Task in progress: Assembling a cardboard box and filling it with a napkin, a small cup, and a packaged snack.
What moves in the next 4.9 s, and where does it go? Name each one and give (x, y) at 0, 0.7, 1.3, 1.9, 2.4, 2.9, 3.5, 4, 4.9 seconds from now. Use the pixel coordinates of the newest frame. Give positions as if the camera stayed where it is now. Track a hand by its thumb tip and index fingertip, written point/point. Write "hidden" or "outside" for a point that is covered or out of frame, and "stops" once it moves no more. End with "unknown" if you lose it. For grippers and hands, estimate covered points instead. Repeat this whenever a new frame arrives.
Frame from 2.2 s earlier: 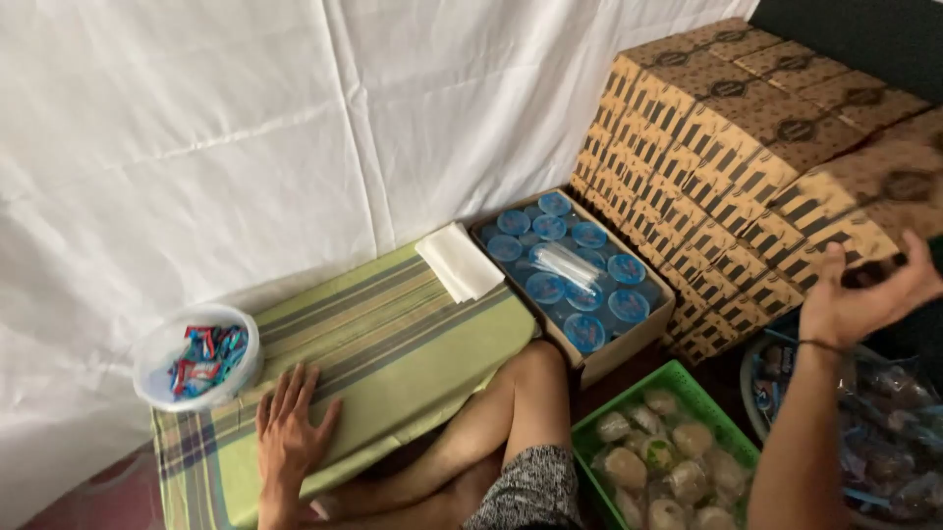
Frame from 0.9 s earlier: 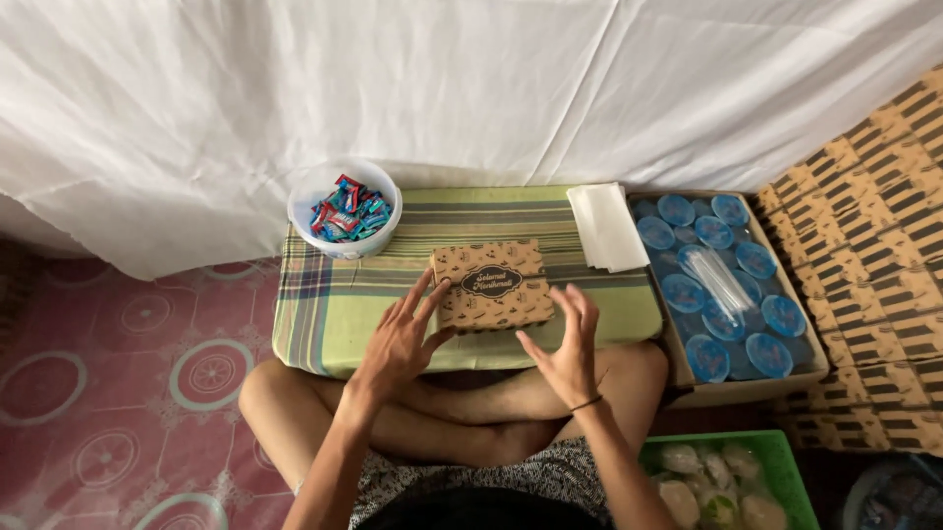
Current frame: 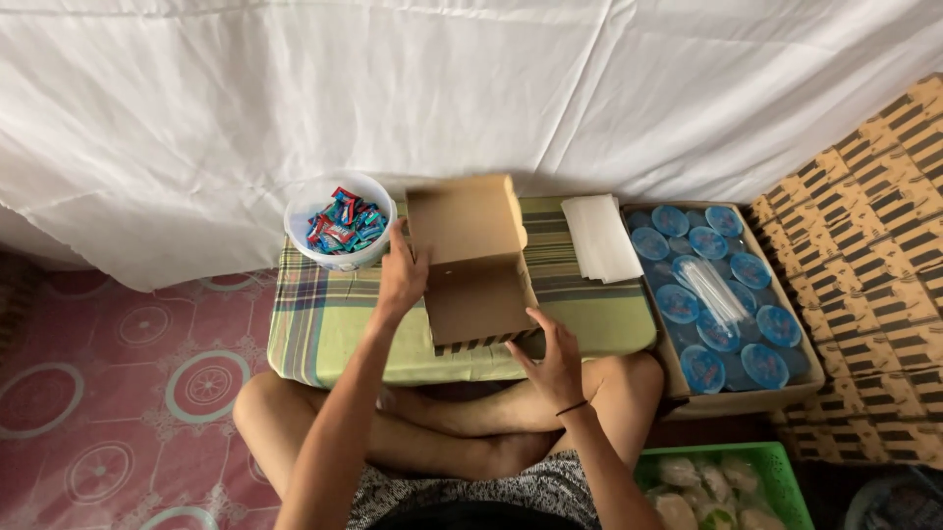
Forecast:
brown patterned cardboard box: (476, 287) (482, 290) (483, 285) (479, 280) (481, 273) (482, 269) (463, 266) stops
white paper napkin: (601, 237) (601, 237) (601, 237) (601, 237) (601, 237) (607, 226) (517, 316) (540, 370) (502, 330)
left hand: (429, 251)/(407, 222) (468, 259)/(473, 255) (457, 253)/(470, 256) (461, 347)/(437, 267) (454, 336)/(434, 267) (455, 342)/(434, 270) (512, 354)/(497, 306) (516, 377)/(510, 369) (466, 338)/(457, 338)
right hand: (507, 345)/(527, 307) (522, 270)/(512, 236) (511, 259)/(492, 250) (508, 331)/(514, 283) (595, 257)/(599, 244) (632, 247)/(632, 247) (540, 352)/(532, 349) (534, 353)/(522, 338) (563, 316)/(572, 295)

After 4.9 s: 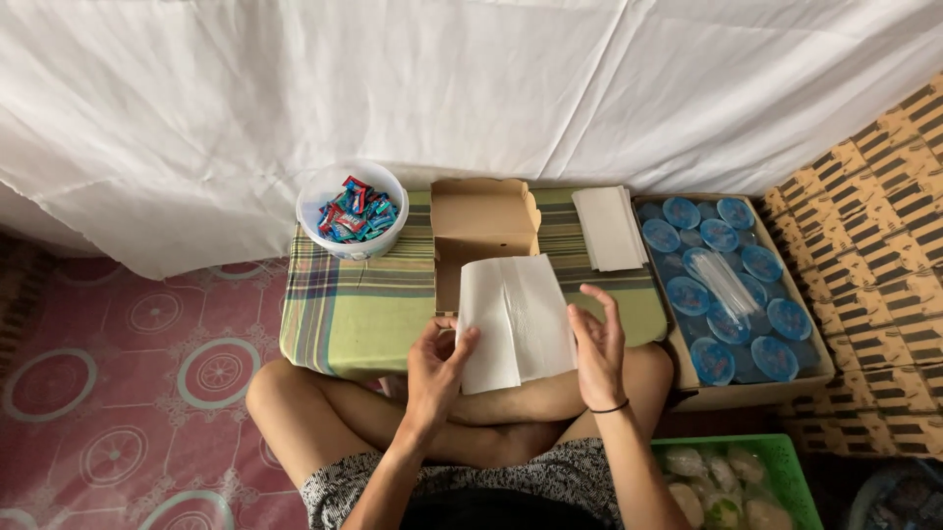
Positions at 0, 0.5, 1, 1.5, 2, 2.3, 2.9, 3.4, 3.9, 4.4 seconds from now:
white paper napkin: (513, 322) (509, 325) (514, 346) (519, 359) (524, 365) (514, 358) (492, 288) (491, 260) (487, 268) (496, 272)
left hand: (477, 331)/(467, 331) (498, 353)/(473, 325) (491, 322)/(472, 287) (499, 332)/(492, 323) (498, 332)/(492, 324) (489, 326)/(481, 320) (447, 267)/(444, 267) (449, 240)/(446, 243) (456, 258)/(435, 220) (471, 281)/(483, 255)
right hand: (574, 309)/(584, 288) (544, 335)/(562, 289) (543, 345)/(544, 291) (531, 315)/(519, 294) (516, 303)/(514, 289) (537, 301)/(530, 291) (536, 279)/(543, 244) (516, 264)/(535, 190) (517, 273)/(510, 207) (518, 273)/(501, 224)

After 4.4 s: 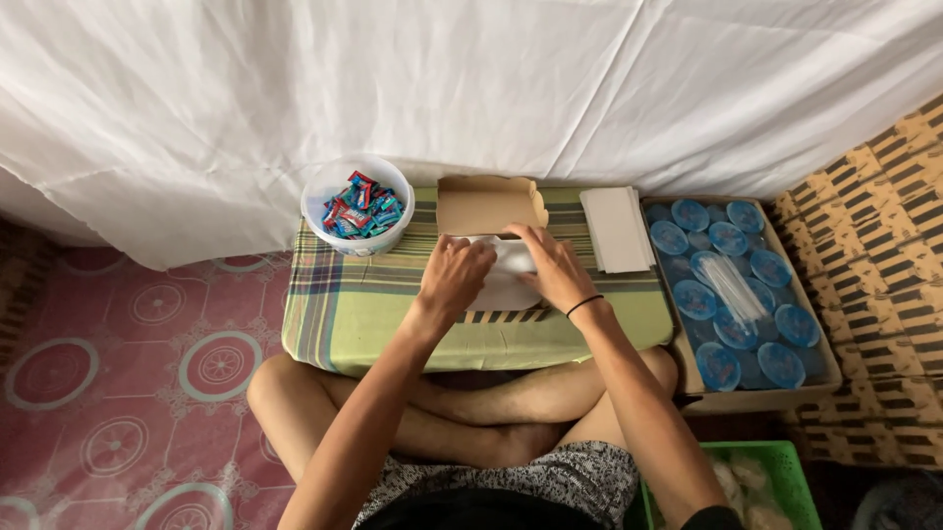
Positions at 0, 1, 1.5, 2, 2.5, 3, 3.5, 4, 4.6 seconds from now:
brown patterned cardboard box: (492, 259) (492, 259) (492, 259) (492, 259) (492, 259) (492, 259) (492, 259) (492, 259) (515, 266)
left hand: (475, 283)/(488, 257) (471, 311)/(471, 271) (461, 305)/(473, 271) (466, 286)/(474, 275) (459, 279)/(466, 275) (458, 302)/(457, 276) (455, 287)/(458, 275) (460, 285)/(459, 259) (459, 335)/(442, 270)
right hand: (523, 276)/(508, 227) (533, 297)/(523, 273) (536, 288)/(517, 274) (533, 280)/(514, 271) (527, 292)/(522, 268) (522, 300)/(527, 275) (528, 299)/(527, 279) (532, 274)/(529, 252) (547, 308)/(558, 267)

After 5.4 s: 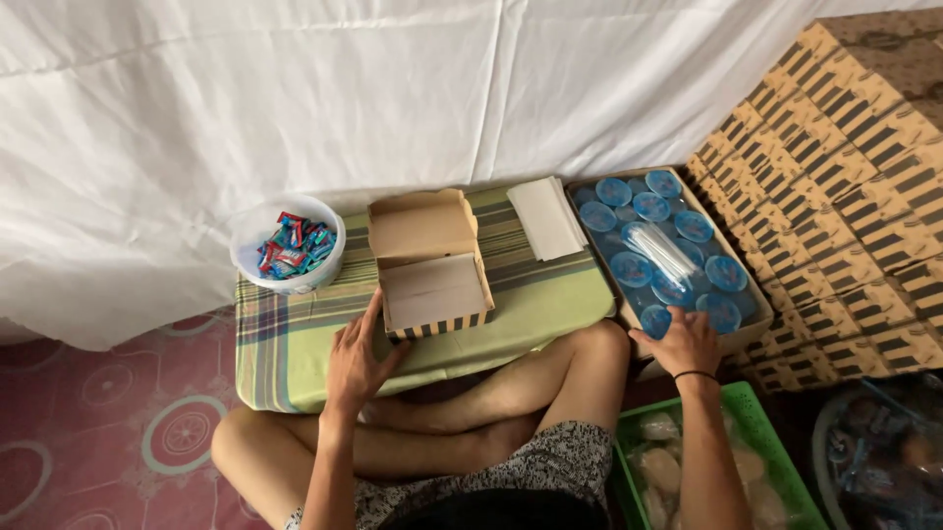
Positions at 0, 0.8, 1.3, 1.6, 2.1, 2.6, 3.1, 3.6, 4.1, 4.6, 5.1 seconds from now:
clear water cup with blue lid: (659, 322) (536, 341) (434, 352) (455, 337) (434, 334) (439, 336) (416, 289) (411, 305) stops
left hand: (408, 346)/(376, 291) (476, 384)/(447, 319) (421, 361)/(427, 338) (456, 377)/(426, 325) (452, 369)/(401, 328) (427, 339)/(398, 298) (398, 270)/(396, 259) (393, 282)/(387, 282) (394, 282)/(394, 266) (355, 310)/(359, 303) (351, 315)/(352, 307)
right hand: (631, 332)/(672, 313) (550, 339)/(547, 298) (451, 357)/(465, 308) (452, 346)/(463, 287) (438, 361)/(464, 296) (417, 335)/(443, 295) (401, 283)/(410, 258) (400, 296)/(412, 281) (524, 267)/(511, 254) (652, 262)/(662, 256) (673, 264)/(683, 261)

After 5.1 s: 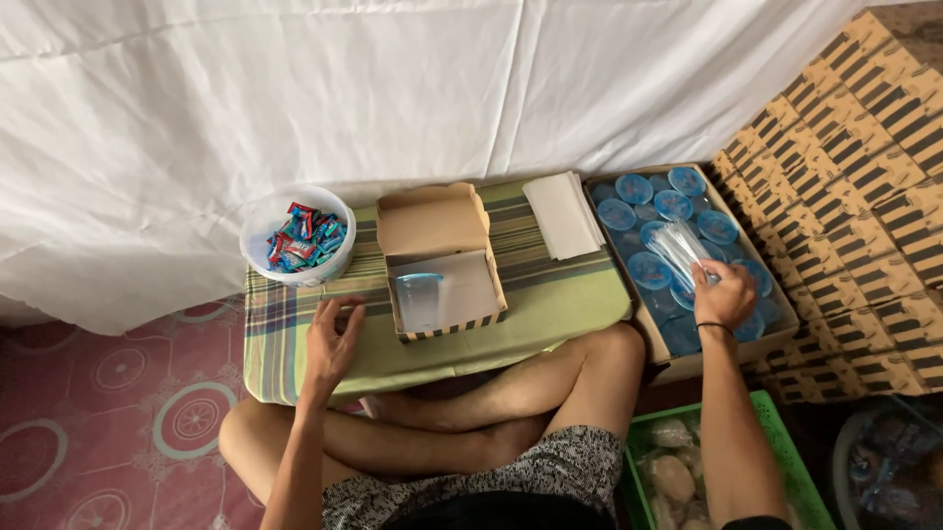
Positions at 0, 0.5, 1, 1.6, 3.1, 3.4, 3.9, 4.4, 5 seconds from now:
thin wrapped straw: hidden (479, 314) (433, 319) (439, 260) hidden hidden hidden hidden hidden
blue vanilla snack packet: hidden hidden hidden hidden hidden hidden (887, 485) (812, 410) (492, 368)
left hand: (362, 310)/(363, 302) (450, 327)/(430, 281) (401, 322)/(405, 324) (364, 303)/(370, 295) (413, 321)/(406, 296) (424, 317)/(415, 293) (423, 319)/(414, 296) (417, 319)/(390, 294) (480, 403)/(466, 363)
right hand: (691, 268)/(702, 265) (524, 311)/(519, 307) (467, 317)/(458, 308) (470, 261)/(471, 260) (760, 373)/(763, 363) (867, 468)/(902, 466) (880, 465)/(896, 479) (827, 428)/(841, 422) (510, 373)/(510, 337)

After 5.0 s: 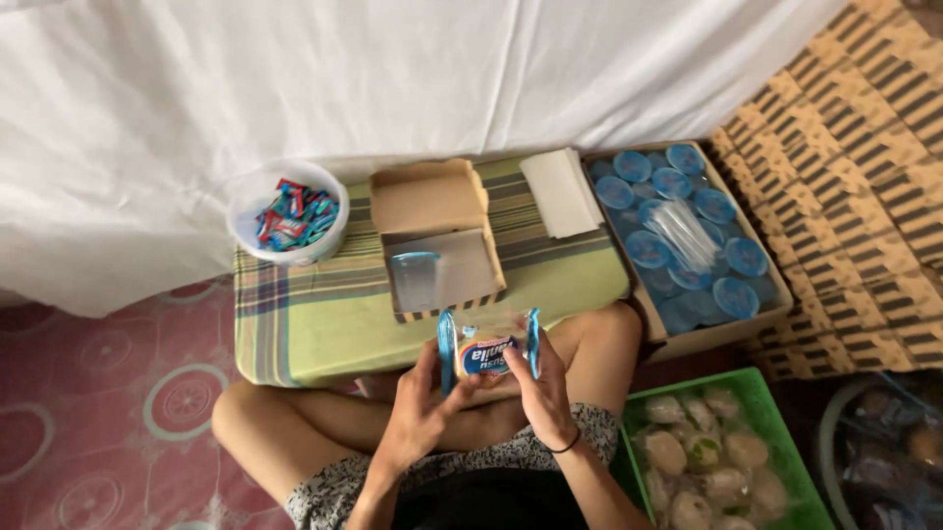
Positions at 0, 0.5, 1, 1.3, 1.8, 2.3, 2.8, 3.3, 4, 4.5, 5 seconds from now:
blue vanilla snack packet: (488, 349) (471, 358) (459, 378) (474, 376) (474, 382) (462, 368) (462, 350) (476, 366) (465, 357) (455, 258) (455, 245)
left hand: (477, 385)/(462, 344) (458, 383)/(435, 352) (440, 360)/(438, 339) (439, 357)/(445, 332) (431, 351)/(447, 337) (453, 354)/(449, 341) (426, 353)/(410, 319) (456, 340)/(453, 358) (425, 325)/(439, 325) (422, 233)/(423, 224) (446, 260)/(427, 228)
right hand: (506, 354)/(507, 318) (481, 380)/(478, 347) (480, 390)/(477, 343) (501, 347)/(496, 332) (486, 338)/(485, 332) (502, 317)/(508, 275) (478, 347)/(472, 322) (496, 327)/(483, 315) (507, 321)/(501, 303) (483, 258)/(489, 205) (476, 258)/(474, 211)

